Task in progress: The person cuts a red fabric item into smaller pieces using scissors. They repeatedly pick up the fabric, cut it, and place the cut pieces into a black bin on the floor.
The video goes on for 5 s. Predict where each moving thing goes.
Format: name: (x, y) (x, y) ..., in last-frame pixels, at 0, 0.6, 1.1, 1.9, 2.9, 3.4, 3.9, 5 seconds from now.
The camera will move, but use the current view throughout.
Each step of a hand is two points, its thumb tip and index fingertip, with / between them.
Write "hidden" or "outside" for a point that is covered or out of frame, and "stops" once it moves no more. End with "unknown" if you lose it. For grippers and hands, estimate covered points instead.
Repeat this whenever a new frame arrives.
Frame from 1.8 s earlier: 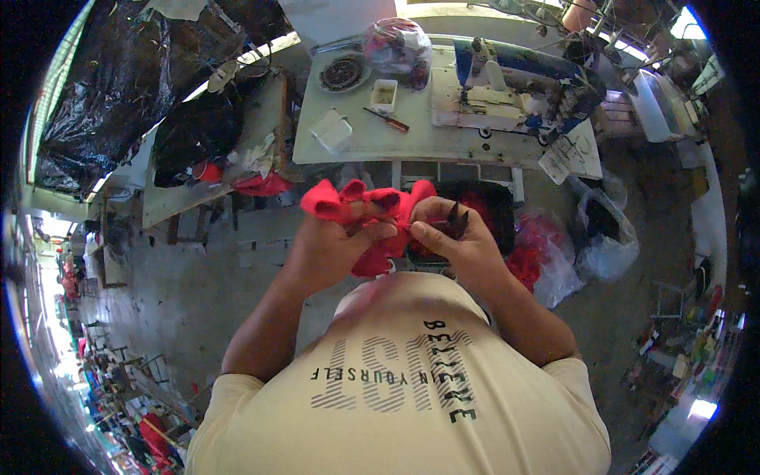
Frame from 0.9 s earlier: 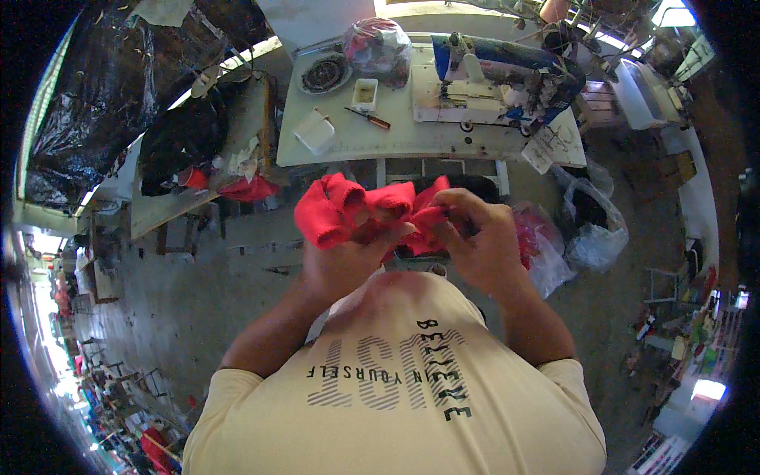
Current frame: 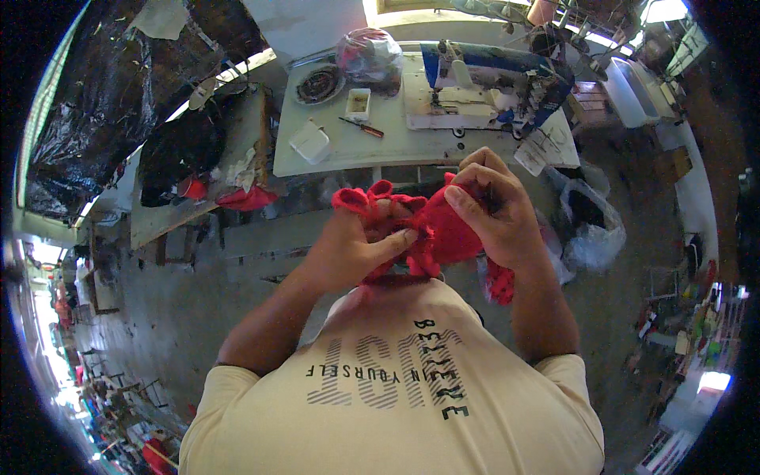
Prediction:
black thread snips: (488, 198) (495, 202) (477, 217) (528, 176) hidden hidden hidden hidden
red fabric piece: (413, 223) (412, 218) (407, 231) (484, 174) (489, 162) (479, 174) (470, 181) (466, 185)
left hand: (414, 235)/(414, 226) (391, 234)/(397, 219) (402, 237)/(408, 225) (472, 180)/(477, 166) (486, 165)/(482, 144) (475, 148)/(483, 155) (464, 148)/(477, 162) (457, 144)/(476, 172)
right hand: (449, 193)/(460, 194) (462, 197)/(471, 202) (453, 208)/(457, 218) (515, 172)/(515, 177) (512, 178)/(496, 179) (487, 179)/(477, 190) (480, 181)/(465, 193) (474, 184)/(471, 206)

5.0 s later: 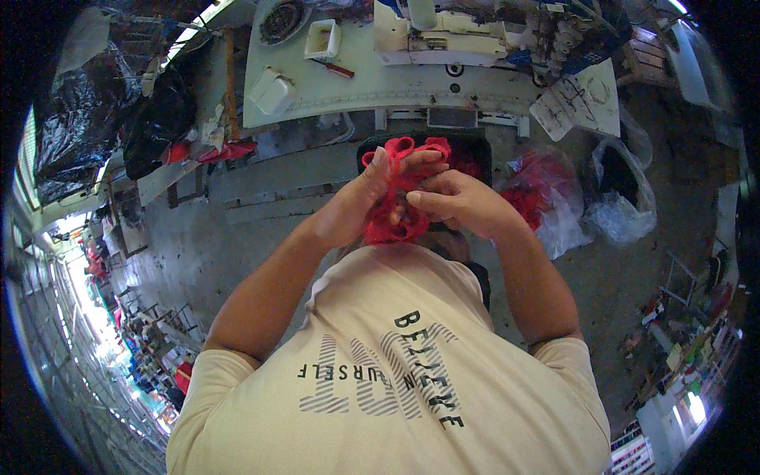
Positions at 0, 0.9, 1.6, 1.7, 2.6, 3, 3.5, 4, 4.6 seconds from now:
black thread snips: hidden hidden (506, 174) (483, 173) (572, 258) (554, 248) (511, 226) (411, 181) (355, 222)
red fabric piece: (399, 194) (403, 210) hidden hidden hidden hidden hidden hidden hidden
red fabric piece: hidden hidden hidden hidden (513, 218) (528, 242) (422, 266) (294, 216) (339, 267)
left hand: (378, 142)/(433, 160) (375, 141)/(447, 187) (387, 185)/(387, 172) (392, 202)/(392, 188) (470, 233)/(487, 198) (423, 231)/(433, 214) (344, 260)/(350, 216) (300, 248)/(249, 134) (308, 281)/(326, 229)
right hand: (406, 198)/(410, 216) (414, 211)/(418, 233) (495, 171)/(494, 172) (485, 175)/(486, 167) (539, 247)/(556, 222) unknown

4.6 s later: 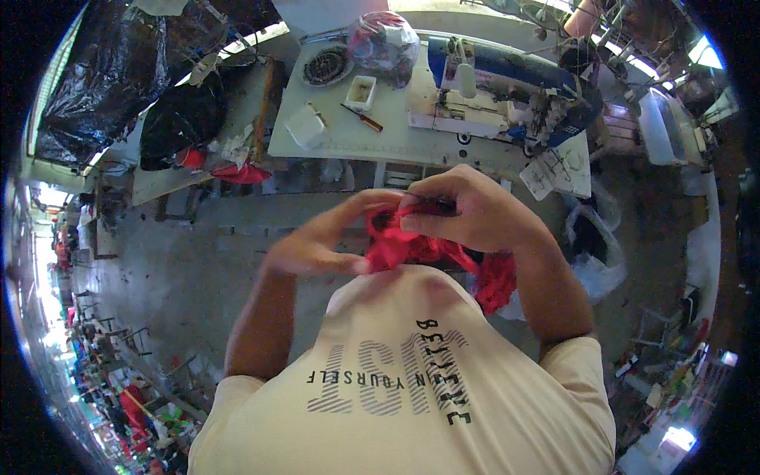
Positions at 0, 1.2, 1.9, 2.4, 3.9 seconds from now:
black thread snips: (433, 208) (400, 224) (447, 201) (465, 184) (449, 193)
red fabric piece: (410, 247) (373, 230) (325, 175) (405, 215) (392, 151)
left hand: (381, 256)/(397, 219) (353, 190)/(383, 191) (299, 140)/(323, 140) (387, 159)/(392, 178) (405, 152)/(411, 154)
right hand: (410, 226)/(411, 215) (377, 236)/(379, 226) (417, 211)/(419, 204) (444, 202)/(450, 189) (451, 213)/(457, 195)

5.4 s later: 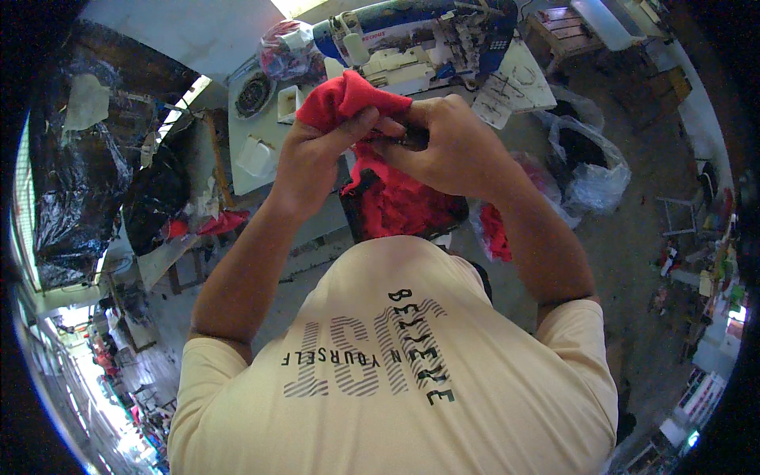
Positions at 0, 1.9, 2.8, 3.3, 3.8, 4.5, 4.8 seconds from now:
black thread snips: (406, 138) (381, 154) (376, 147) (458, 163) (427, 202) (449, 232) (455, 226)
red fabric piece: (353, 104) (342, 111) (330, 102) (369, 190) hidden hidden hidden
red fabric piece: hidden hidden hidden hidden hidden (413, 228) (397, 223)
left hand: (370, 111)/(385, 101) (363, 121)/(375, 109) (350, 111)/(364, 101) (378, 201)/(383, 198) (375, 235)/(367, 211) (399, 236)/(392, 235) (388, 234)/(366, 203)
right hand: (386, 150)/(392, 135) (369, 169)/(374, 151) (364, 163)/(369, 145) (449, 170)/(453, 159) (421, 203)/(425, 193) (435, 228)/(439, 220) (419, 213)/(425, 203)

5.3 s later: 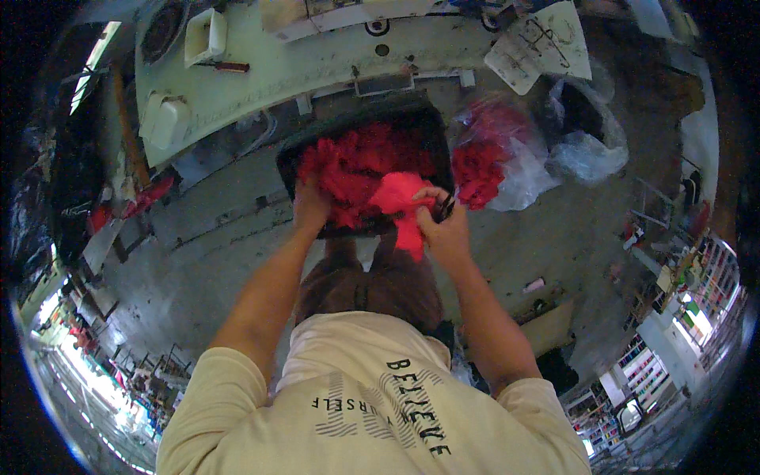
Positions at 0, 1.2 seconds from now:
black thread snips: (444, 209) (429, 171)
left hand: (325, 194)/(314, 168) (356, 216)/(332, 192)
right hand: (418, 207)/(420, 195) (409, 170)/(411, 177)

